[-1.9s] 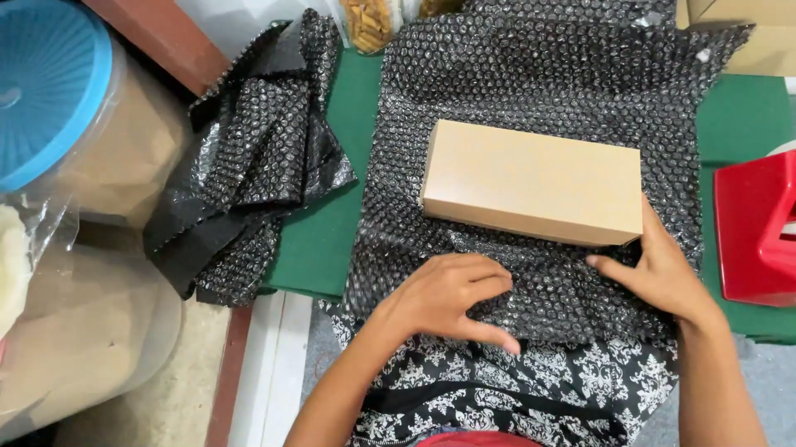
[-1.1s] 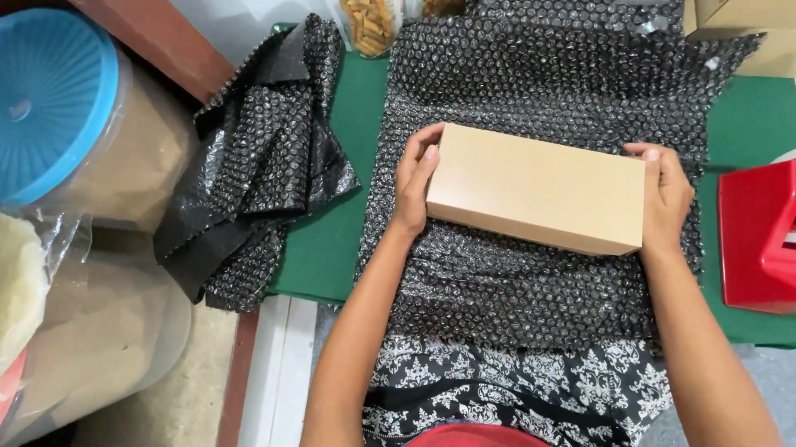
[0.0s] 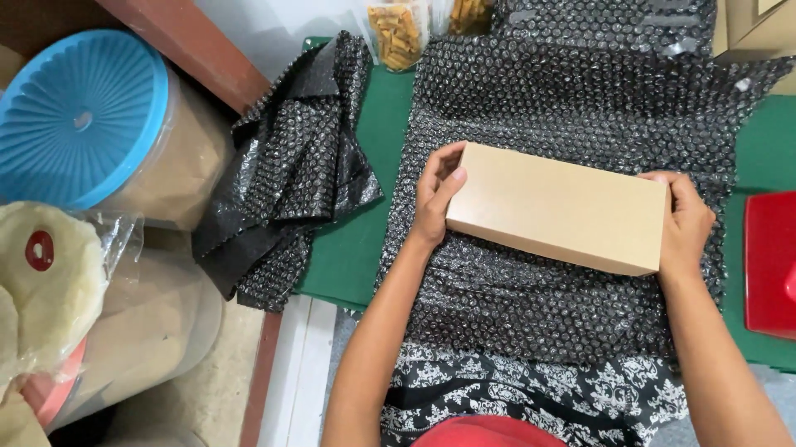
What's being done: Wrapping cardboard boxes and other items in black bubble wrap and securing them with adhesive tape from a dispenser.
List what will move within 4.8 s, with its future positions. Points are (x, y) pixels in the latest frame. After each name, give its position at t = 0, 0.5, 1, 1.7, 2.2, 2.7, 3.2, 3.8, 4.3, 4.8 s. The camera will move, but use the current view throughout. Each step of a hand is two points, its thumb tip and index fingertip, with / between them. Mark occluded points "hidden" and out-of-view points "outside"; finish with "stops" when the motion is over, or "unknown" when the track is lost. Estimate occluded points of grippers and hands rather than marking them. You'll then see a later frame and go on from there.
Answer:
black bubble wrap sheet: (560, 190) (560, 190) (556, 192) (552, 190) (552, 190) (552, 190) (552, 190) (553, 189) (556, 162) (554, 151)
left hand: (464, 175)/(465, 148) (465, 175)/(466, 147) (458, 150)/(466, 136) (466, 233)/(454, 125) (483, 259)/(477, 146) (489, 241)/(495, 195) (508, 295)/(514, 245) (511, 272)/(525, 273) (519, 224)/(520, 237) (451, 229)/(450, 225)
right hand: (658, 185)/(643, 181) (652, 191)/(644, 182) (631, 170)/(632, 152) (634, 269)/(673, 160) (622, 300)/(665, 183) (623, 278)/(637, 226) (606, 302)/(636, 228) (580, 364)/(578, 282) (633, 272)/(650, 272) (640, 261)/(668, 267)

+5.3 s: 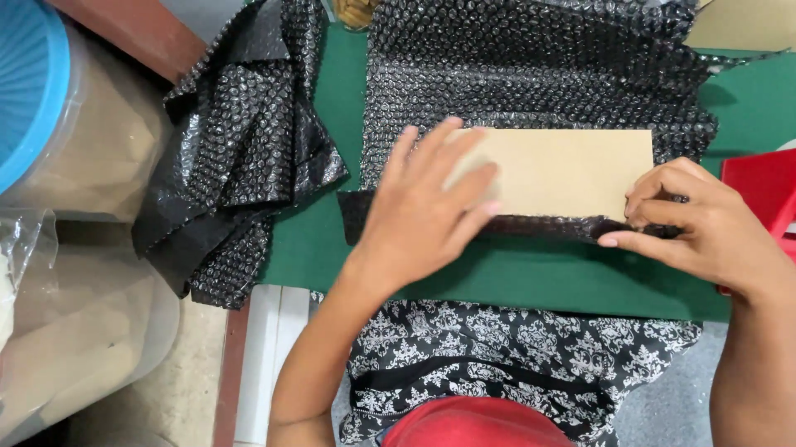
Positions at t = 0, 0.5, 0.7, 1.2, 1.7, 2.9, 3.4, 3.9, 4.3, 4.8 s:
long brown cardboard box: (542, 175) (545, 170) (540, 163) (541, 147) (543, 144) (533, 168) hidden hidden hidden hidden
black bubble wrap sheet: (529, 118) (539, 109) (539, 109) (537, 101) (535, 100) (534, 149) (534, 162) stops
left hand: (495, 205)/(494, 173) (530, 223)/(585, 147) (529, 219)/(579, 140) (487, 186)/(466, 178) (473, 152)/(481, 170) (452, 201)/(474, 178) (459, 136)/(467, 134) (466, 124)/(466, 124) (470, 130)/(464, 142) (529, 230)/(545, 118)
right hand: (611, 247)/(631, 232) (620, 264)/(618, 248) (620, 263)/(618, 251) (619, 188)/(625, 177) (619, 168)/(642, 145) (640, 222)/(616, 178) (633, 163)/(610, 160) (632, 159)/(635, 101) (542, 235)/(536, 128) (570, 222)/(552, 120)

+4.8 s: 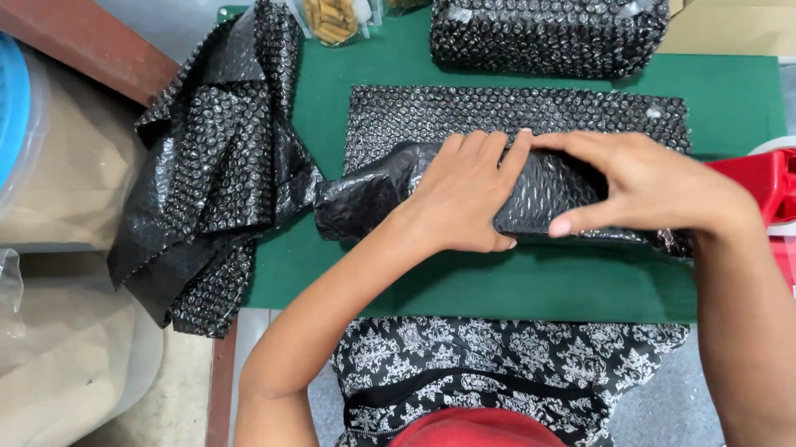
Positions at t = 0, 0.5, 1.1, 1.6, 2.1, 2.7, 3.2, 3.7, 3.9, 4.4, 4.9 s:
black bubble wrap sheet: (522, 174) (528, 194) (521, 188) (524, 179) (528, 165) (524, 172) (529, 177) (537, 178) (539, 179) (539, 190) (534, 171)
left hand: (516, 243)/(525, 132) (521, 221)/(506, 147) (520, 200)/(504, 144) (520, 171)/(502, 147) (524, 150)/(499, 150) (524, 155)/(497, 151) (525, 162)/(495, 158) (529, 161)/(490, 154) (529, 161)/(487, 152) (524, 172)/(488, 138) (519, 161)/(493, 89)
right hand: (555, 237)/(533, 135) (553, 212)/(520, 135) (544, 124)/(528, 129) (536, 109)/(533, 124) (549, 119)/(549, 137) (551, 137)/(543, 134) (546, 155)/(553, 146) (547, 152)/(560, 117) (548, 153)/(552, 140) (546, 165)/(576, 159) (556, 187)/(549, 111)

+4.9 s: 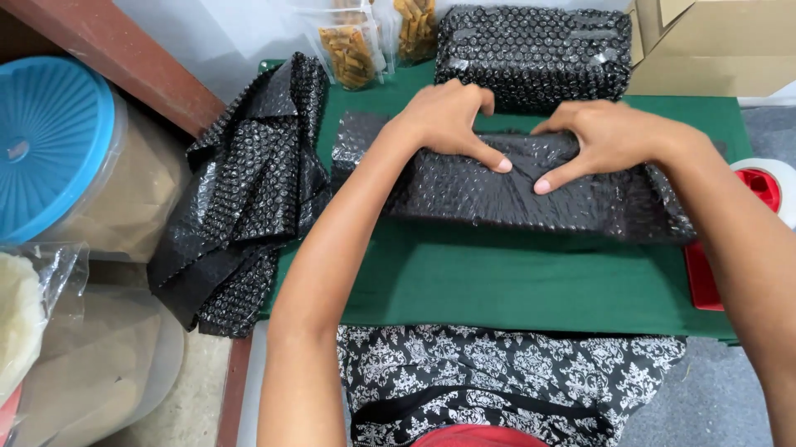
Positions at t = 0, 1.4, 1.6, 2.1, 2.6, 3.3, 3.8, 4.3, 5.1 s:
black bubble wrap sheet: (522, 181) (515, 163) (516, 166) (518, 164) (522, 165) (522, 172) (516, 171) (521, 170) (511, 180)
left hand: (507, 170)/(485, 116) (495, 196)/(492, 134) (497, 209)/(501, 126) (505, 215)/(501, 128) (513, 219)/(497, 147) (518, 222)/(495, 133) (364, 123)/(357, 113) (366, 115)/(373, 98) (408, 158)/(416, 179)
right hand: (540, 192)/(533, 133) (551, 106)/(545, 106) (548, 122)/(535, 123) (551, 118)/(565, 103) (583, 144)/(566, 107) (537, 143)/(543, 140) (544, 145)/(549, 146) (542, 144)/(535, 129) (543, 140)/(531, 140)

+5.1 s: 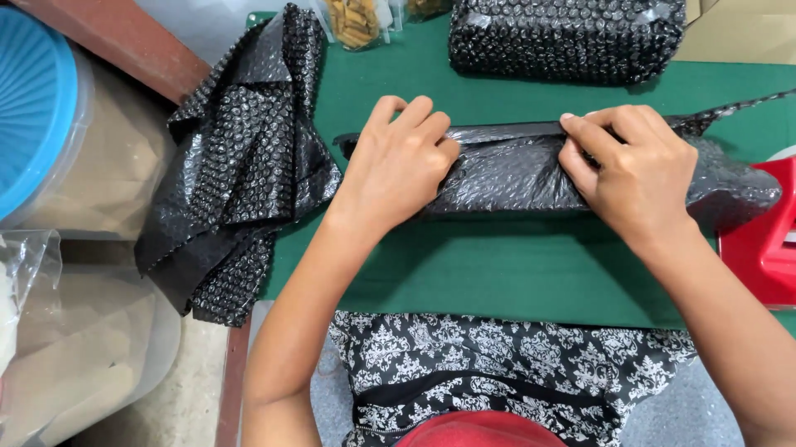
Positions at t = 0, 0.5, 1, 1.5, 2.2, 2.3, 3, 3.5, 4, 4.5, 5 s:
black bubble wrap sheet: (537, 169) (549, 170) (541, 168) (544, 168) (554, 166) (555, 166) (561, 174) (559, 172) (567, 169) (579, 145) (575, 121)
red tape dispenser: (762, 236) (762, 236) (762, 236) (762, 236) (762, 236) (762, 236) (762, 236) (762, 236) (762, 236) outside (785, 144)
left hand: (417, 140)/(427, 166) (533, 219)/(501, 145) (520, 215)/(456, 128) (519, 212)/(437, 134) (507, 212)/(462, 128) (507, 212)/(463, 130) (542, 232)/(569, 95) (570, 215)/(574, 121) (554, 223)/(574, 119) (554, 191)/(579, 97) (544, 168)/(571, 71)
right hand: (578, 121)/(564, 121) (572, 124)/(564, 122) (571, 129)/(560, 118) (577, 147)/(540, 127) (624, 146)/(639, 106) (586, 148)/(627, 74) (540, 214)/(558, 132) (579, 211)/(625, 144) unknown

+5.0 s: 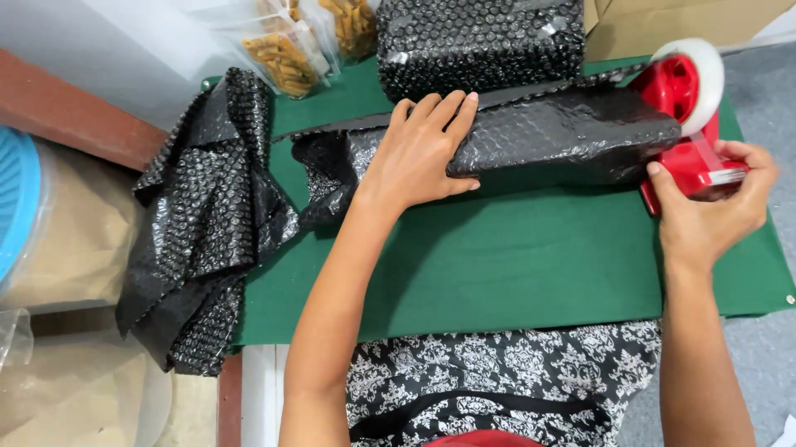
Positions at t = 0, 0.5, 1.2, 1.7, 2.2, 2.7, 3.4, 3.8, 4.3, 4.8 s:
black bubble wrap sheet: (490, 138) (474, 134) (477, 133) (477, 131) (479, 131) (465, 137) (447, 147) (440, 146) stops
strip of clear tape: hidden hidden hidden (708, 189) (705, 192) (611, 157) (454, 97) (447, 103) (438, 105) (443, 109)
left hand: (475, 184)/(473, 95) (457, 180)/(456, 93) (457, 179)/(459, 93) (457, 178)/(459, 91) (458, 179)/(460, 93) (455, 182)/(452, 96) (454, 184)/(442, 100) (451, 187)/(437, 112) stops
right hand: (657, 163)/(732, 150) (703, 164)/(703, 161) (722, 164)/(720, 176) (709, 197)/(706, 204) (701, 203)/(700, 207) (691, 148)/(706, 127) (457, 107)/(485, 83) (448, 104)/(469, 82) (444, 110)/(461, 92) (444, 111)/(454, 99)

